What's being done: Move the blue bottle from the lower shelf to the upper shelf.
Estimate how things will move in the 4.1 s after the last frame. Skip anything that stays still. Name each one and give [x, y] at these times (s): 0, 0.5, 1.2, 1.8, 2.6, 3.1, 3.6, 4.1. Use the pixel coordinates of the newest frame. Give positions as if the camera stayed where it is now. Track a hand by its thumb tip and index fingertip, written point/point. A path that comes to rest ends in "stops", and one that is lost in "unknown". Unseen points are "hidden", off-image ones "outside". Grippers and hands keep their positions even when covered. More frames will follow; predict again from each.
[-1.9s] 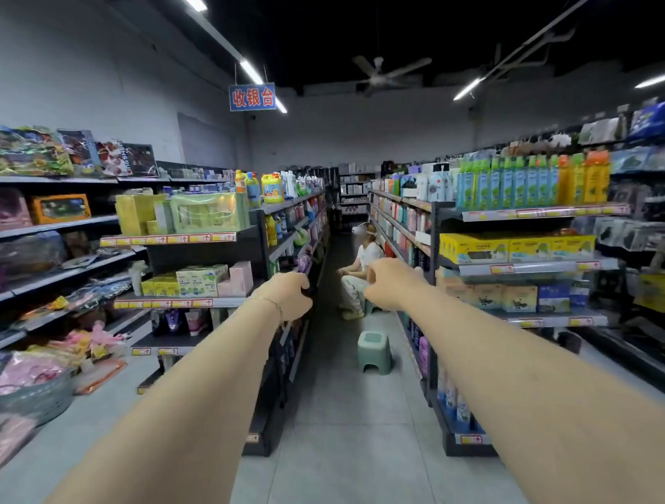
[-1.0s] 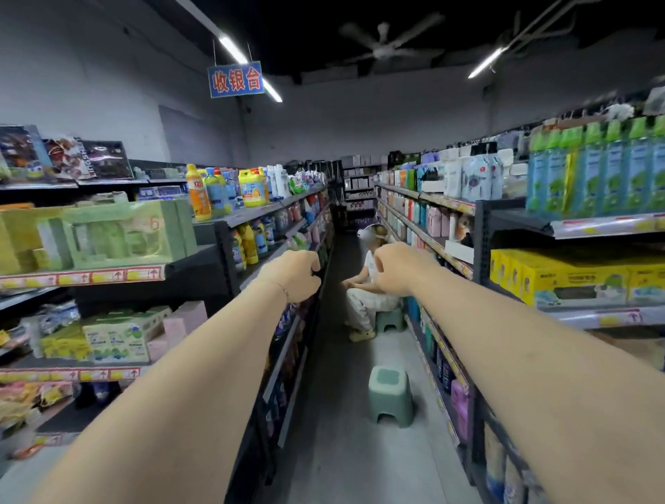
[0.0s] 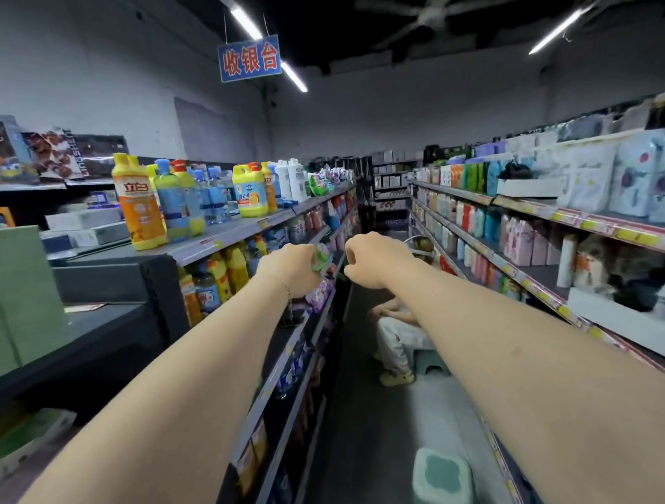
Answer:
clear blue detergent bottle: [171, 204] [171, 204] [171, 204] [171, 204] [173, 200] [205, 189] [219, 194] [220, 194]
left hand: [316, 269]/[314, 259] [319, 246]/[315, 241] [222, 225]/[214, 222] [194, 222]/[176, 216] [201, 214]/[184, 213] [223, 212]/[218, 204] [229, 209]/[218, 203] [201, 212]/[177, 206]
right hand: [351, 264]/[354, 263] [341, 238]/[343, 239] [238, 228]/[241, 228] [202, 221]/[200, 217] [187, 210]/[181, 213] [215, 202]/[215, 195] [222, 205]/[227, 198] [223, 202]/[232, 197]

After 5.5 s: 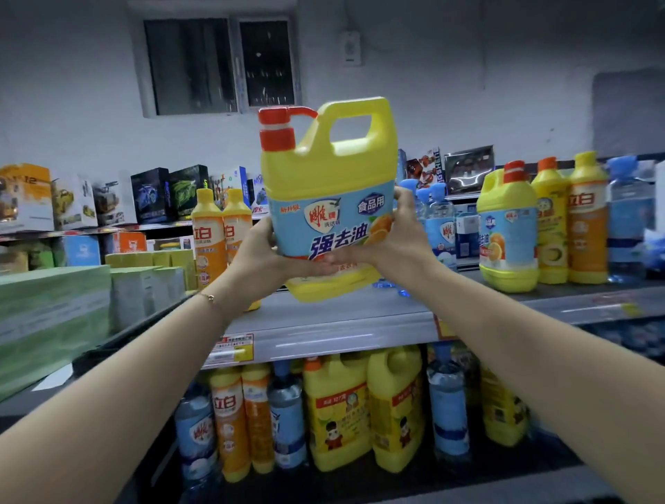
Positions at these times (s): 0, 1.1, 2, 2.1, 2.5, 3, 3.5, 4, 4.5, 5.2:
yellow jug with blue label and red pump: [332, 203] [511, 393] [510, 395] [507, 393] [534, 392] [550, 387] stops
clear blue detergent bottle: hidden hidden [559, 378] [551, 377] [582, 384] [629, 384] [604, 406] [583, 409] [583, 415] [552, 353]
clear blue detergent bottle: hidden hidden [597, 350] [597, 350] [597, 350] [597, 350] [597, 350] [568, 357] [603, 370] [624, 353]
left hand: [335, 270]/[313, 221] [510, 459]/[479, 401] [527, 437]/[477, 402] [524, 436]/[474, 400] [545, 429]/[493, 398] [550, 429]/[498, 386] [635, 456]/[594, 412] [624, 451]/[577, 408] [622, 458]/[581, 417] [595, 403]/[557, 358]
right hand: [327, 255]/[375, 196] [508, 445]/[544, 379] [538, 398]/[555, 368] [531, 393]/[550, 363] [556, 397]/[572, 372] [599, 393]/[620, 370] [603, 418]/[590, 386] [556, 373]/[567, 355] [586, 391]/[586, 373] [600, 380]/[597, 335]

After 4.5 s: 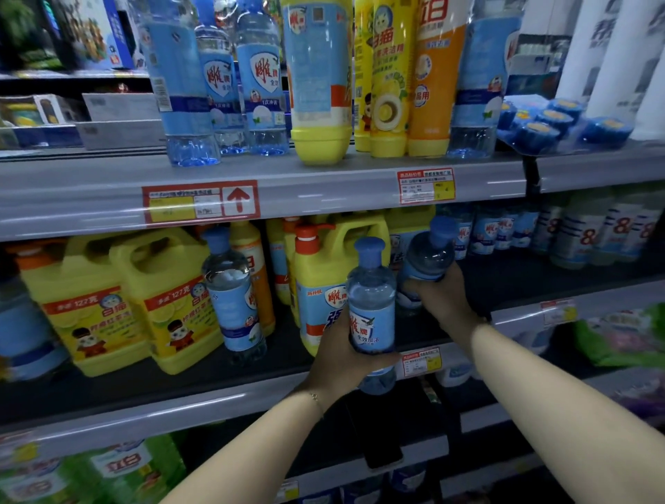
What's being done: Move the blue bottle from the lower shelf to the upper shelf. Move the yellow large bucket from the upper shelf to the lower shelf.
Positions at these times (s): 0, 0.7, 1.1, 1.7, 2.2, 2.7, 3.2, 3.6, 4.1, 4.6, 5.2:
clear blue detergent bottle: [372, 315] [267, 248] outside [114, 56] [118, 56] [144, 58] stops
clear blue detergent bottle: [425, 266] [353, 248] [215, 8] [234, 56] [228, 62] [202, 58] stops
clear blue detergent bottle: [233, 297] [233, 297] [233, 297] [233, 297] [233, 297] [233, 297] [233, 297] [237, 297] [214, 273] [185, 0] [206, 51]
left hand: [396, 356]/[377, 315] [308, 316]/[286, 255] [57, 61]/outside [160, 97]/[126, 83] [168, 119]/[117, 88] [136, 99]/[115, 68] [211, 320]/[211, 278] [254, 291]/[218, 250] [224, 281]/[180, 196] [125, 39]/outside [189, 95]/[176, 49]
right hand: [403, 288]/[412, 269] [320, 287]/[337, 222] [128, 32]/outside [180, 38]/[256, 20] [208, 116]/[263, 88] [192, 102]/[204, 78] [221, 314]/[240, 308] [235, 322]/[253, 314] [185, 329]/[206, 273] [116, 73]/[195, 62] [169, 61]/[238, 59]

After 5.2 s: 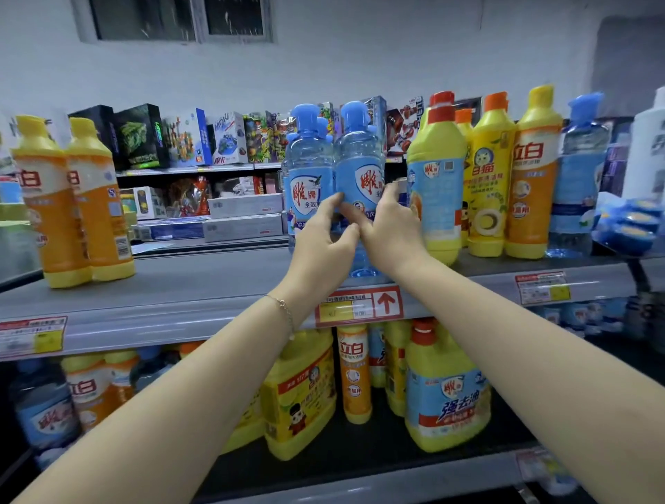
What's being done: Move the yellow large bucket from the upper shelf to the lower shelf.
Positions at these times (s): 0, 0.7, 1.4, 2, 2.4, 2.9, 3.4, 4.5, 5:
yellow jug with blue label and red pump: [448, 388] [448, 388] [448, 388] [448, 388] [448, 388] [448, 388] [448, 388] [455, 378] [463, 376]
clear blue detergent bottle: [359, 189] [359, 203] stops
yellow jug with blue label and red pump: [436, 182] [440, 182] [464, 148] [541, 202] [531, 366] [576, 383] [557, 351] [535, 353] [584, 326]
left hand: [354, 224]/[341, 190] [384, 258]/[380, 244] [399, 264]/[393, 248] [512, 273]/[471, 213] [507, 438]/[468, 338] [566, 432]/[510, 371] [533, 381]/[486, 348] [446, 433]/[415, 423] [457, 413]/[422, 374]
right hand: [340, 200]/[378, 192] [416, 221]/[464, 193] [426, 177]/[468, 152] [574, 267]/[546, 214] [551, 420]/[527, 357] [599, 424]/[586, 403] [549, 381]/[542, 341] [519, 389]/[552, 343] [492, 378]/[489, 358]

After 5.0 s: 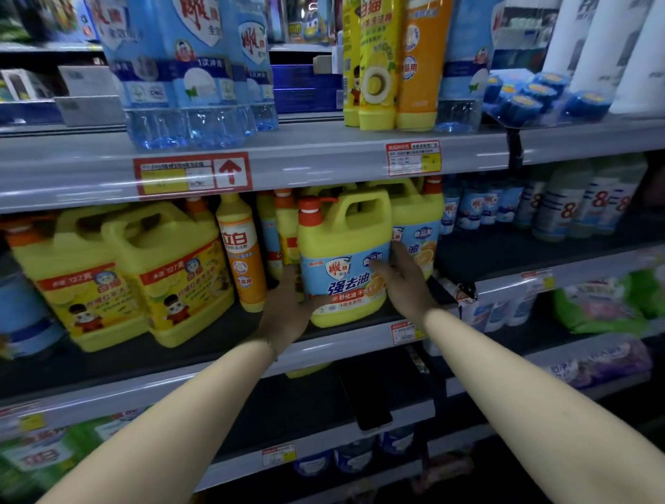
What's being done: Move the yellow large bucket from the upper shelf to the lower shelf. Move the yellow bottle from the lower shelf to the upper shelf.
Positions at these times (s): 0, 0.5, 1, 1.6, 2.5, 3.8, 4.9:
yellow jug with blue label and red pump: [345, 260] [395, 254] stops
yellow jug with yellow label and orange pump: [288, 237] [288, 237] [316, 241] [313, 255] [216, 306] [47, 307] [72, 302]
slim yellow bottle with orange label: [241, 253] [241, 253] [241, 253] [241, 253] [241, 253] [241, 253] [166, 280]
left hand: [333, 292]/[308, 261] [351, 291]/[345, 265] [324, 268]/[282, 239] [330, 270]/[294, 239] [216, 345]/[191, 280] [55, 326]/[28, 299] [71, 329]/[6, 311]
right hand: [372, 260]/[373, 242] [394, 265]/[424, 248] [359, 302]/[344, 268] [358, 299]/[347, 276] [248, 353]/[264, 299] [133, 323]/[140, 315] [161, 315]/[162, 264]

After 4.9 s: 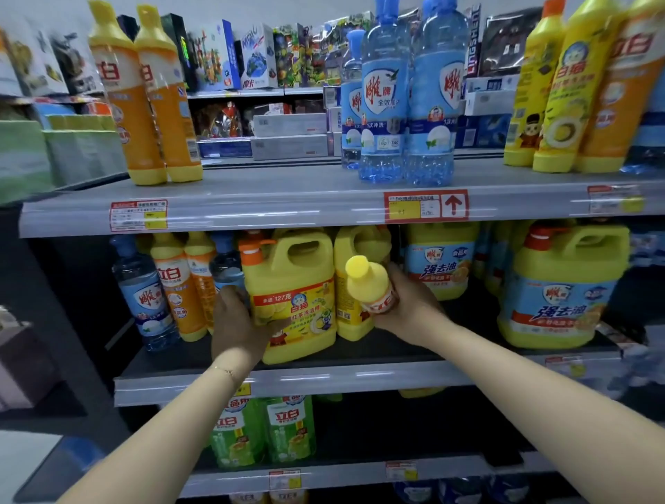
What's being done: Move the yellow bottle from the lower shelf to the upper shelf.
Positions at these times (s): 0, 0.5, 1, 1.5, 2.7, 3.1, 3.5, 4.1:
slim yellow bottle with orange label: [374, 288] [222, 232] [108, 51] [203, 97] [141, 103] stops
slim yellow bottle with orange label: [179, 288] [179, 288] [179, 288] [179, 288] [179, 288] [179, 288] [175, 293] [161, 300]
slim yellow bottle with orange label: [204, 281] [204, 281] [204, 281] [204, 281] [204, 281] [204, 281] [197, 289] [192, 291]
left hand: [290, 318]/[250, 298] [255, 293]/[230, 242] [154, 81]/[133, 69] [218, 111]/[193, 105] [124, 277]/[124, 272] [160, 275]/[153, 253] [169, 253]/[177, 252] [178, 297]/[159, 272]
right hand: [365, 316]/[367, 274] [204, 280]/[210, 224] [143, 91]/[179, 94] [193, 157]/[217, 136] [122, 287]/[132, 283] [178, 287]/[181, 246] [179, 253]/[179, 263] [153, 301]/[171, 268]

